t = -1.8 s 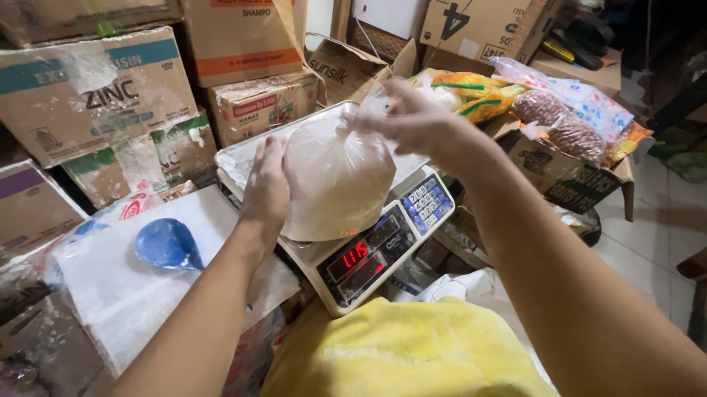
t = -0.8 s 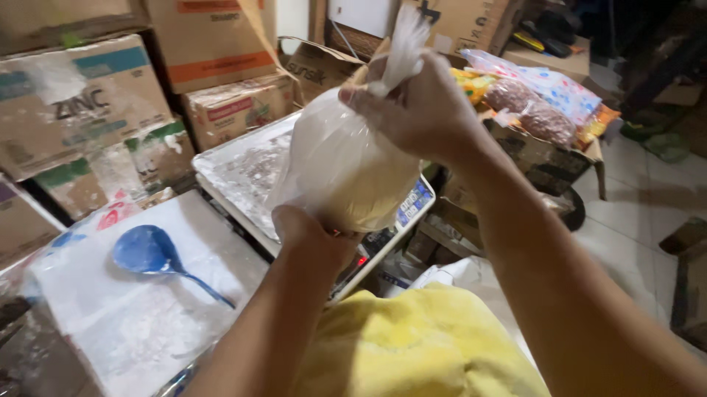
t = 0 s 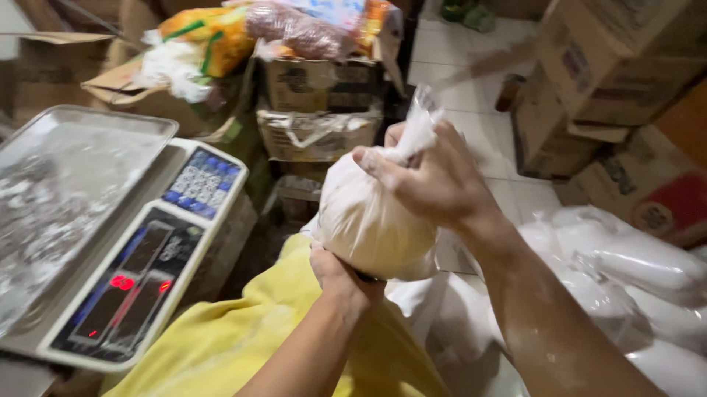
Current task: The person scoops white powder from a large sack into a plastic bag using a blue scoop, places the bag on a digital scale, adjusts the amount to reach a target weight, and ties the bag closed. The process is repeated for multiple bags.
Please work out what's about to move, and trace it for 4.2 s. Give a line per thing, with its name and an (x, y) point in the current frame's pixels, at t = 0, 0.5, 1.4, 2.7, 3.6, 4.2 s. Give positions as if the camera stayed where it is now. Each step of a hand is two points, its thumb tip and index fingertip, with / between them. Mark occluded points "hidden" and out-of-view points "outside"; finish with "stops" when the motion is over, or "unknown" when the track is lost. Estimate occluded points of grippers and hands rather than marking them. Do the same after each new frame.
tied bag of white powder: (376, 218) (481, 283) (649, 291) stops
left hand: (324, 231)/(355, 206) (444, 260)/(477, 282) (635, 249)/(635, 274) (505, 257)/(500, 289) (333, 285)/(327, 286) (151, 359)/(118, 348)
right hand: (364, 155)/(394, 174) (515, 231)/(530, 240) (686, 268)/(685, 260) (568, 264)/(610, 247) (367, 234)/(372, 215) (179, 328)/(175, 312)

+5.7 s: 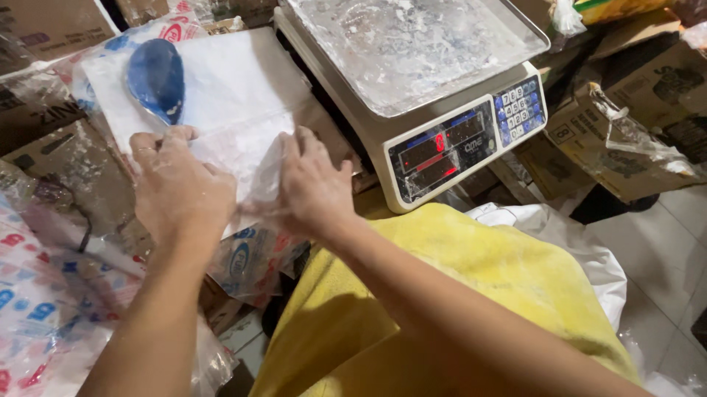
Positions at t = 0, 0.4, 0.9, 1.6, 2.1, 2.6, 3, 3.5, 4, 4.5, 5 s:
clear plastic bag: (237, 143) (237, 145) (256, 128) (427, 33) (525, 92) (567, 102) (664, 150) (672, 198) (671, 211) (688, 229) outside
blue scoop: (158, 86) (150, 84) (151, 72) (164, 82) (171, 83) (262, 203) hidden hidden hidden hidden hidden
left hand: (210, 178)/(191, 140) (205, 166)/(188, 134) (210, 159)/(175, 121) (222, 154)/(176, 120) (217, 150)/(189, 96) (687, 102)/(620, 120) outside/(678, 177) outside/(705, 257) outside outside (648, 206)/(581, 222)
right hand: (258, 199)/(290, 133) (284, 154)/(286, 159) (286, 86)/(275, 80) outside (684, 73)/(659, 82) (679, 122)/(662, 123) outside outside (705, 285)/(691, 292) outside outside

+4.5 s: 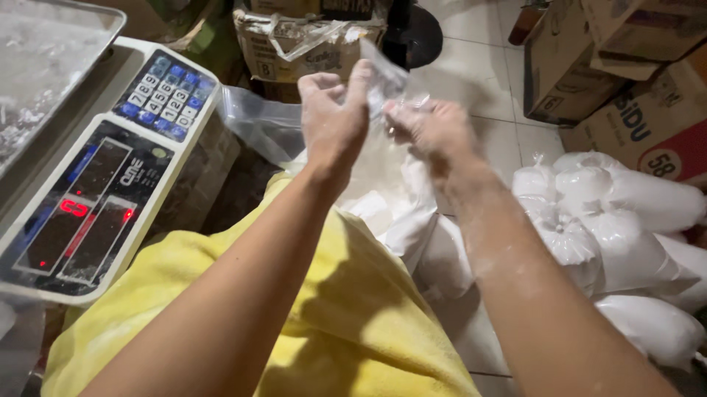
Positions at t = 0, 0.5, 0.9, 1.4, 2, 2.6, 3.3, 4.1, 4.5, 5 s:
clear plastic bag: (304, 121) (371, 95) (415, 88) (317, 112) (346, 131) (356, 121) (383, 132) (374, 161) (363, 154) (342, 173)
left hand: (364, 67)/(335, 81) (304, 110)/(303, 151) (309, 127)/(314, 137) (301, 105)/(297, 112) (356, 126)/(363, 129) (401, 156)/(382, 146) (378, 121)/(361, 147) (266, 144)/(264, 141) (239, 175)/(234, 172) (351, 142)/(344, 158)
right hand: (390, 114)/(386, 110) (384, 34)/(378, 43) (514, 11)/(505, 3) (368, 117)/(389, 102) (368, 109)/(368, 119) (380, 134)/(376, 145) (417, 135)/(400, 138) (406, 139)/(398, 143) (394, 128)/(390, 132) (353, 157)/(347, 162)

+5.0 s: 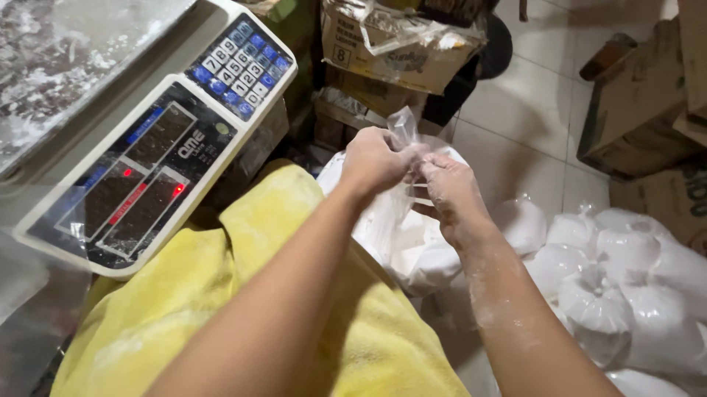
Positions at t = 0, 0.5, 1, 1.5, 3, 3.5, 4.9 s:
clear plastic bag: (400, 176) (396, 164) (389, 166) (403, 138) (372, 103) (365, 89) (367, 96)
translucent white scoop: (399, 213) (399, 213) (399, 213) (399, 213) (399, 213) (395, 201) (398, 191)
left hand: (424, 147)/(406, 161) (426, 145)/(412, 153) (361, 139)/(370, 130) (348, 67)/(350, 96) (331, 107)/(333, 93) (321, 100)/(323, 78) (319, 115)/(322, 95)
right hand: (416, 162)/(408, 165) (415, 161)/(402, 160) (442, 156)/(428, 144) (475, 138)/(466, 128) (420, 220)/(428, 216) (388, 203)/(396, 197) (382, 191)/(398, 176)

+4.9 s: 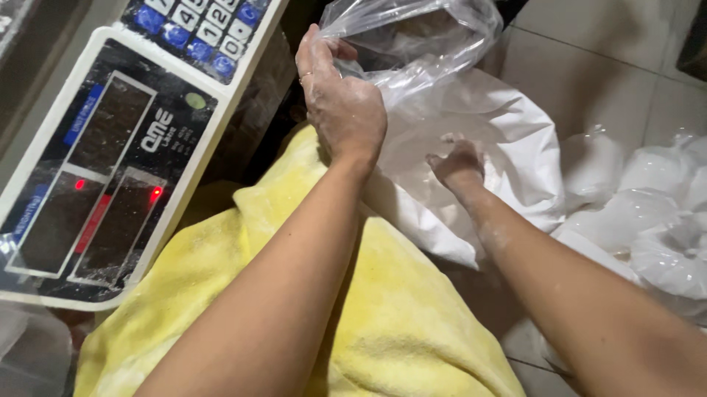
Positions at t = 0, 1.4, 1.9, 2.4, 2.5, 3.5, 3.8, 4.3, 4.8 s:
clear plastic bag: (411, 50) (415, 64) (430, 67) (433, 75) (439, 73) (425, 85) (419, 87) (373, 73) (368, 106)
translucent white scoop: (447, 165) (454, 159) (422, 179) (448, 162) (425, 174) (452, 197) (461, 191) (525, 171) (591, 103)
left hand: (344, 83)/(346, 55) (348, 69)/(342, 41) (358, 66)/(348, 37) (360, 63)/(336, 25) (362, 71)/(352, 42) (347, 115)/(360, 66) (345, 127)/(346, 65) (321, 96)/(296, 34) (472, 103)/(504, 88)
right hand: (425, 159)/(444, 138) (419, 180)/(442, 132) (427, 195)/(418, 168) (431, 188)/(435, 141) (428, 201)/(430, 167) (479, 179)/(485, 153) (498, 170)/(501, 154) (586, 132)/(582, 128) (674, 37)/(680, 37)

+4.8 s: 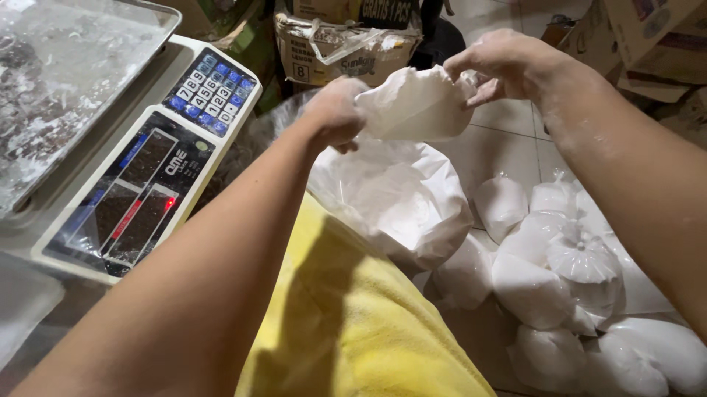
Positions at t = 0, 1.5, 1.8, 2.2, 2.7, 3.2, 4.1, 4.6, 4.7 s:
clear plastic bag: (304, 127) (334, 152) (332, 143) (309, 123) (317, 121) (323, 115) (327, 114) (328, 108) (331, 110)
translucent white scoop: (414, 107) (393, 100) (412, 112) (405, 169) (391, 181) (386, 150) (386, 170) (377, 217) (380, 220)
left hand: (357, 116)/(376, 110) (333, 112)/(351, 79) (309, 105)/(311, 61) (281, 79)/(288, 36) (289, 57)/(303, 64) (302, 74)/(313, 80) (311, 87)/(321, 83) (295, 76)/(307, 82) (296, 77)/(307, 86)
right hand: (445, 75)/(455, 77) (422, 87)/(470, 49) (451, 102)/(450, 114) (428, 161)/(437, 167) (382, 206)/(399, 165) (390, 177)/(378, 161) (389, 205)/(384, 165) (380, 239)/(384, 215) (385, 239)/(387, 221)

